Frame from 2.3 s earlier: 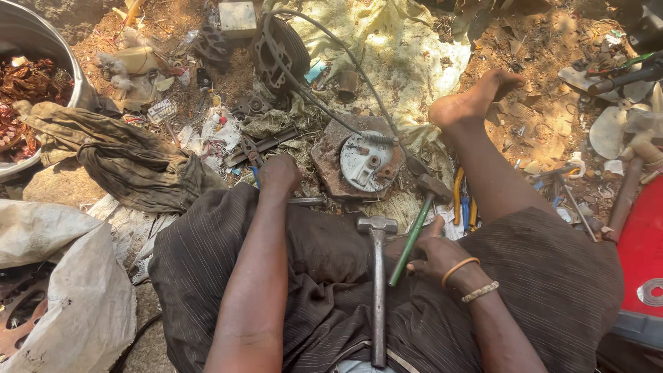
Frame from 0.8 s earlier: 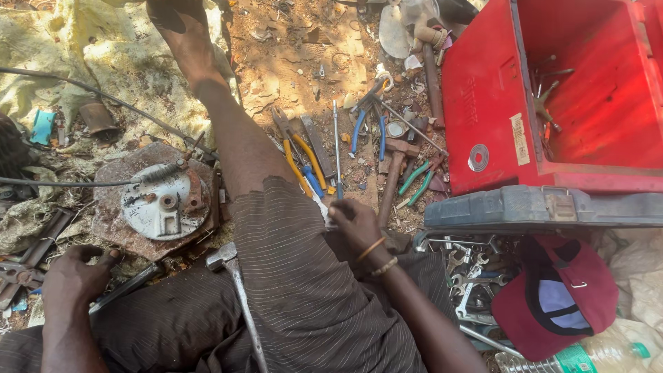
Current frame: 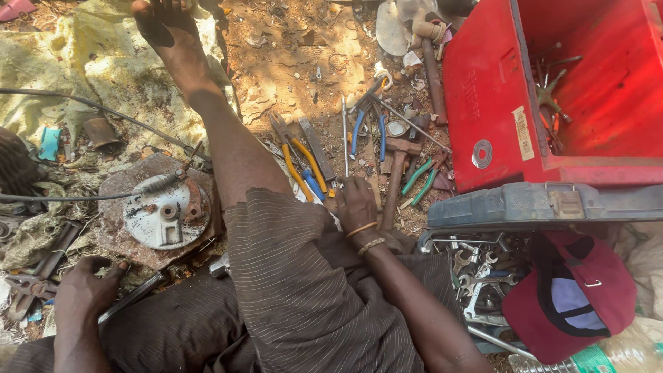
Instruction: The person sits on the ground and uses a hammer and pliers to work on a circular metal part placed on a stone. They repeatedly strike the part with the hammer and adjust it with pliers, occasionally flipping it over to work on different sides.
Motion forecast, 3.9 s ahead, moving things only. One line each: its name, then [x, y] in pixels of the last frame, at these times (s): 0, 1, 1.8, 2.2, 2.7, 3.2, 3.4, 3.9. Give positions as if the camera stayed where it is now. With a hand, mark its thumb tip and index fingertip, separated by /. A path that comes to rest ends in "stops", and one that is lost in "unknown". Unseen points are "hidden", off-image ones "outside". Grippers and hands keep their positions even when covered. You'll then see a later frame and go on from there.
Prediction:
green-handled hammer: [280, 233] [280, 233] [289, 215] [299, 223] [239, 257] [154, 294] [234, 248] [267, 277]
blue-handled screwdriver: [312, 183] [326, 243] [219, 175] [239, 187] [242, 188] [231, 194] [167, 166] [159, 234]
left hand: [123, 265]/[101, 265] [278, 266]/[285, 236] [210, 197]/[208, 180] [217, 205]/[225, 186] [220, 206]/[231, 190] [212, 207]/[225, 193] [166, 191]/[177, 176] [147, 256]/[149, 241]
right hand: [335, 193]/[338, 188] [294, 274]/[302, 236] [294, 251]/[299, 206] [295, 212]/[302, 208] [278, 261]/[280, 222] [256, 273]/[262, 243] [288, 248]/[288, 229] [284, 235]/[296, 216]

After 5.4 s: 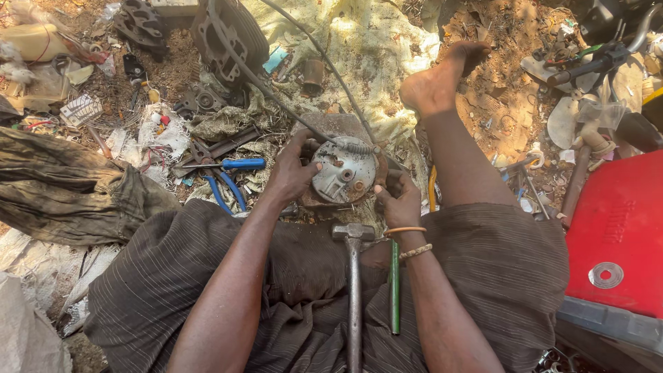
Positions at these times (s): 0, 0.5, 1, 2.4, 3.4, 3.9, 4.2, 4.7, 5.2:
steel-handled hammer: [354, 288] [354, 288] [354, 288] [364, 278] [375, 220] [351, 168] [315, 210] [335, 198] [374, 248]
round silver brake plate: [345, 171] [347, 164] [334, 169] [258, 181] [263, 189] [266, 185] [270, 186] [272, 188] [276, 186]
black brake cable with spring and lever: [285, 16] [292, 21] [292, 25] [277, 48] [221, 46] stops
left hand: [320, 166]/[322, 139] [322, 157]/[327, 140] [325, 151]/[308, 142] [255, 156]/[230, 151] [254, 162]/[243, 167] [252, 161]/[248, 169] [258, 164]/[252, 171] [257, 164]/[250, 170] [259, 160]/[250, 164]
right hand: [375, 187]/[382, 175] [377, 178]/[386, 173] [369, 181]/[372, 177] [348, 258]/[350, 256] [359, 250]/[381, 208] [347, 215]/[366, 181] [323, 218]/[339, 208] [331, 220]/[350, 192] [371, 254]/[368, 245]

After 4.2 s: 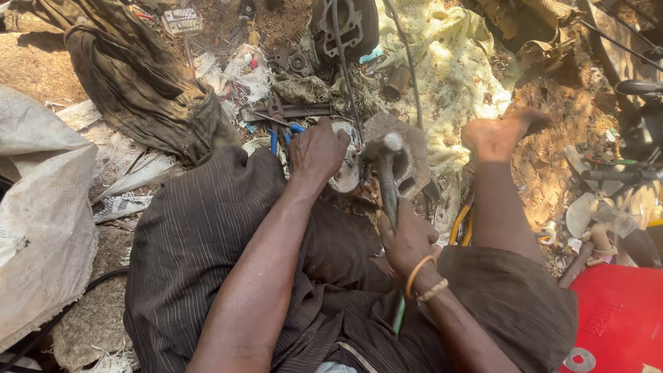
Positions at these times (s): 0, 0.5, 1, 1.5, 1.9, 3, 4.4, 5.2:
steel-handled hammer: [390, 195] [422, 191] [425, 249] [392, 288] [387, 282] stops
round silver brake plate: [343, 159] [340, 161] [342, 160] [325, 166] [321, 133] stops
black brake cable with spring and lever: [396, 21] [396, 21] [396, 21] [400, 14] outside outside [564, 270] [562, 224]
left hand: [338, 134]/[325, 139] [335, 134]/[322, 137] [339, 131]/[324, 132] [337, 122]/[332, 121] [381, 104]/[391, 98] [356, 142]/[376, 101] [413, 22]/outside [416, 97]/[417, 145]
right hand: [390, 205]/[403, 202] [404, 209]/[427, 192] [418, 253]/[411, 245] [382, 278]/[386, 270] [414, 244]/[428, 225] [540, 191]/[534, 172] [484, 243]/[464, 214] [525, 239]/[504, 207]

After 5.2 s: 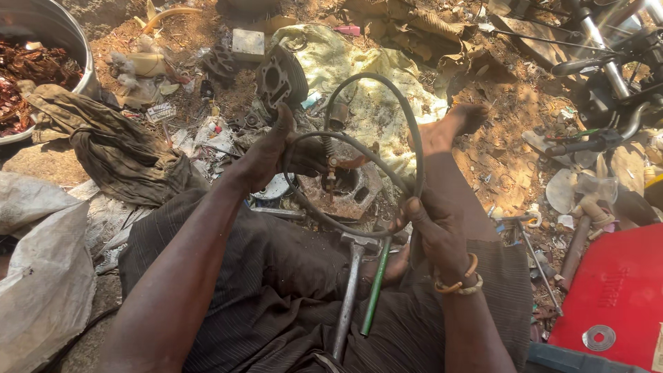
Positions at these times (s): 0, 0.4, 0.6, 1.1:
black brake cable with spring and lever: [381, 164] [389, 145] [386, 151] [389, 152]
left hand: [284, 115]/[323, 155] [324, 186]/[311, 185] [312, 186]/[290, 171] [309, 206]/[292, 164]
right hand: [417, 200]/[401, 182] [428, 184]/[414, 176] [418, 184]/[409, 177] [415, 177]/[413, 172]

